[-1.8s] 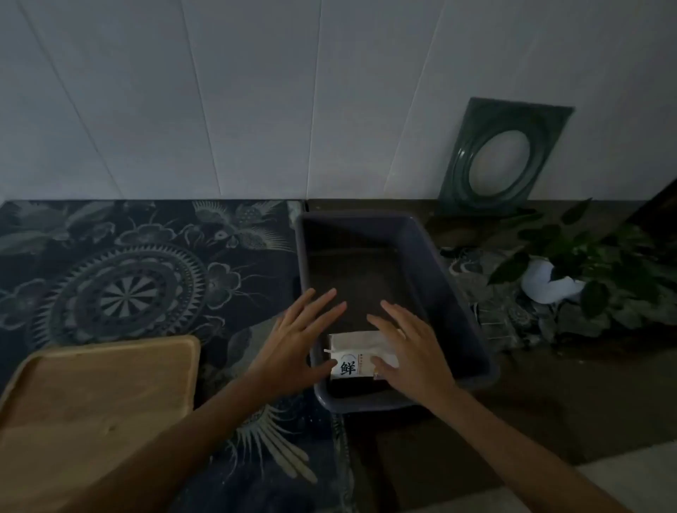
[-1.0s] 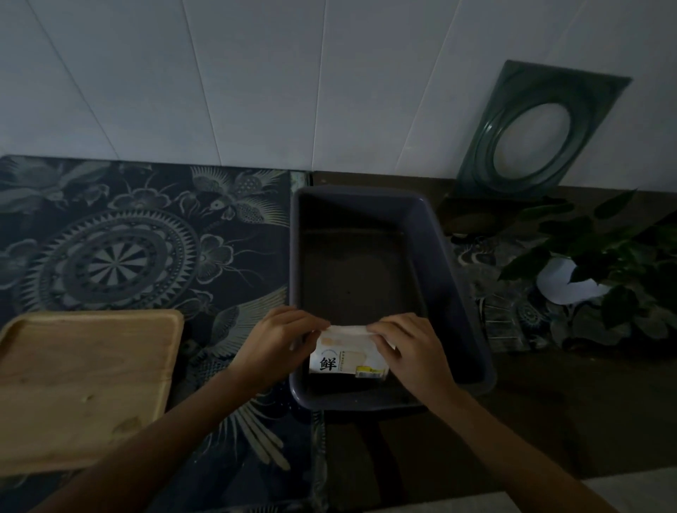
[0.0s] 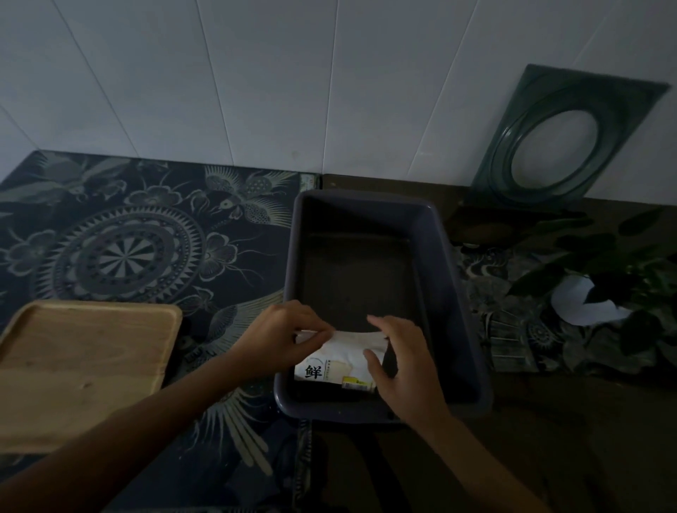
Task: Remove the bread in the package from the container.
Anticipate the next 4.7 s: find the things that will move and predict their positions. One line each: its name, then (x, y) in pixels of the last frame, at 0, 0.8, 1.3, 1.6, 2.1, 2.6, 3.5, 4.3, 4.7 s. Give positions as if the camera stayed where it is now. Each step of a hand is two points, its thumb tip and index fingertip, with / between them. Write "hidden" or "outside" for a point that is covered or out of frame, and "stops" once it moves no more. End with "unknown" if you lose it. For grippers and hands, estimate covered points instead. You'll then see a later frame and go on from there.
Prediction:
white paper bread bag: (341, 360) (332, 351) (340, 351) (341, 353) (329, 349) (333, 353) (333, 359) (341, 348) (331, 347)
left hand: (329, 331)/(334, 329) (340, 322)/(347, 315) (327, 292)/(341, 295) (323, 287)/(338, 292) (322, 301)/(332, 309) (331, 303)/(330, 276) (329, 303)/(322, 274) (335, 295)/(330, 284) (336, 293)/(329, 283)
right hand: (367, 353)/(370, 318) (348, 357)/(340, 347) (359, 411)/(348, 391) (351, 421)/(343, 397) (344, 332)/(335, 320) (323, 367)/(324, 321) (297, 396)/(322, 360) (338, 341)/(338, 325) (343, 344)/(338, 301)

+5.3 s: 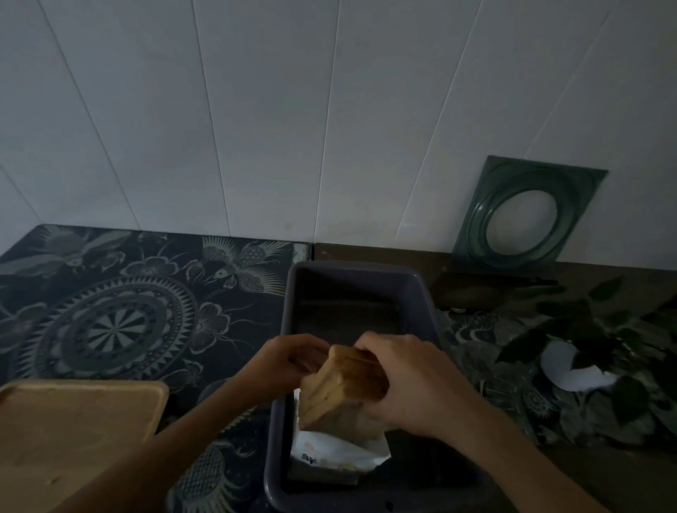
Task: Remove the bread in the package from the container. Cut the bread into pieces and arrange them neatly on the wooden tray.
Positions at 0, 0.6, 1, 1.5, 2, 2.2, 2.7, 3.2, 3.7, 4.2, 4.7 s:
white paper bread bag: (338, 444) (341, 427) stops
slice of brown bread: (347, 402) (364, 333) (297, 349) (162, 405) (100, 463) (93, 485) (102, 498) (99, 499) (94, 495) (87, 501) (48, 503)
left hand: (321, 377)/(332, 351) (328, 351)/(331, 293) (259, 356)/(261, 316) (90, 416)/(116, 385) (15, 485)/(45, 473) outside/(36, 511) outside outside (25, 493)/(40, 484) (30, 512)/(40, 506) outside
right hand: (348, 399)/(346, 354) (378, 332)/(381, 283) (310, 344)/(312, 307) (145, 394)/(165, 372) (90, 440)/(111, 429) (79, 455)/(98, 444) (81, 467)/(93, 454) (77, 462)/(93, 448) (119, 462)/(135, 459) (83, 496)/(103, 481) (38, 491)/(57, 480)

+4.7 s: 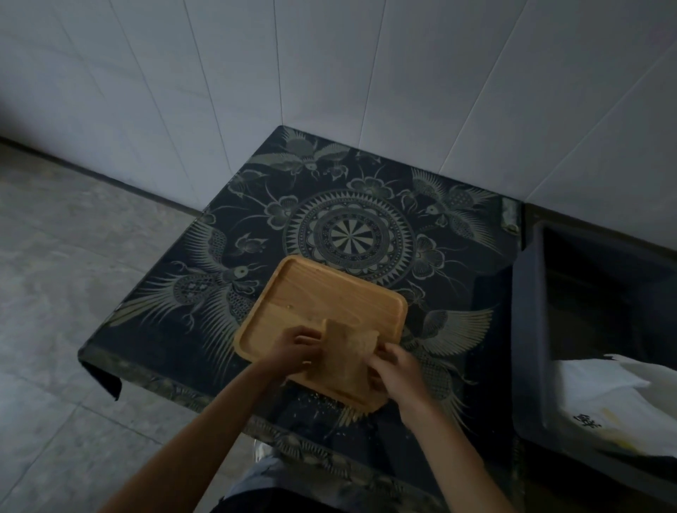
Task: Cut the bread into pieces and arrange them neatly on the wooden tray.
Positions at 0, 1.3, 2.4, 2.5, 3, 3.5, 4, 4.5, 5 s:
slice of brown bread: (345, 358) (280, 336) (278, 334) stops
slice of brown bread: hidden (355, 362) (355, 362) (355, 362) (361, 363) (364, 366) (356, 342) (313, 280) (301, 278)
left hand: (322, 352)/(322, 343) (249, 329)/(253, 321) (256, 314)/(263, 308) (271, 309)/(275, 304) (334, 345)/(333, 340) (343, 358)/(342, 362) (335, 336)/(332, 332) (299, 273)/(297, 270) (282, 267)/(287, 268)
right hand: (362, 350)/(366, 346) (296, 333)/(297, 333) (306, 323)/(320, 313) (327, 318)/(335, 311) (398, 354)/(403, 353) (382, 361)/(383, 365) (372, 338)/(375, 339) (334, 284)/(340, 284) (320, 287)/(325, 287)

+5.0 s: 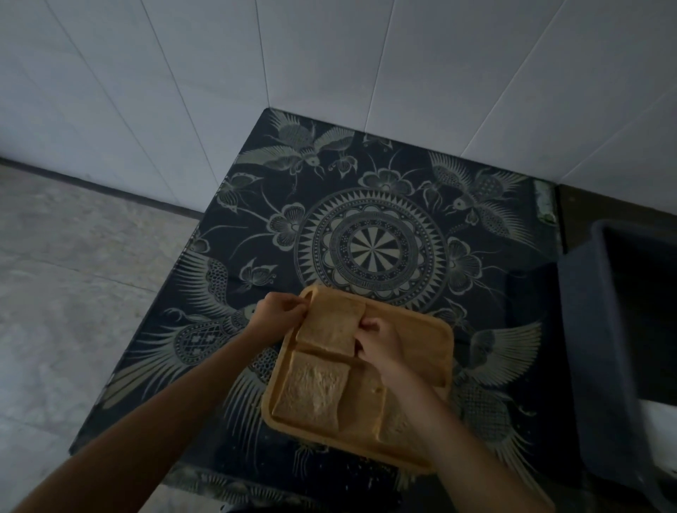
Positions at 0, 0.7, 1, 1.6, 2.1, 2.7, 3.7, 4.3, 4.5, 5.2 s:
slice of brown bread: (407, 421) (407, 421) (407, 421) (407, 421) (407, 421) (407, 421) (403, 420) (409, 398) (418, 368) (412, 351)
left hand: (305, 309)/(311, 309) (292, 332)/(296, 344) (289, 335)/(291, 349) (290, 336)/(298, 346) (292, 339)/(301, 343) (300, 332)/(312, 331) (387, 417)/(382, 397) (390, 394)/(389, 379) (397, 365)/(395, 352) (387, 345)/(393, 338)
right hand: (352, 325)/(357, 324) (362, 350)/(353, 338) (360, 355)/(349, 340) (360, 354)/(351, 341) (359, 354)/(355, 343) (374, 349)/(368, 339) (433, 410)/(440, 421) (436, 393)/(442, 388) (445, 365)/(451, 359) (442, 353)/(442, 345)

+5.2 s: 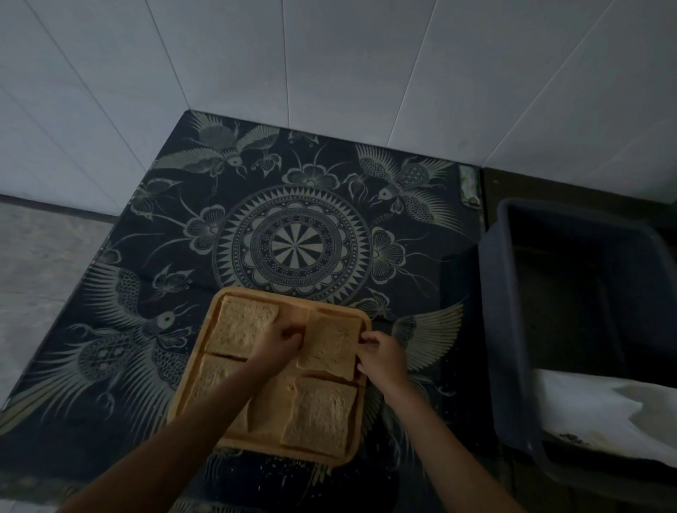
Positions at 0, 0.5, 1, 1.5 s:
left hand: (299, 340)/(307, 333) (289, 363)/(302, 363) (282, 376)/(293, 359) (287, 370)/(297, 357)
right hand: (356, 343)/(361, 335) (362, 381)/(359, 377) (356, 383)/(359, 371) (353, 384)/(356, 371)

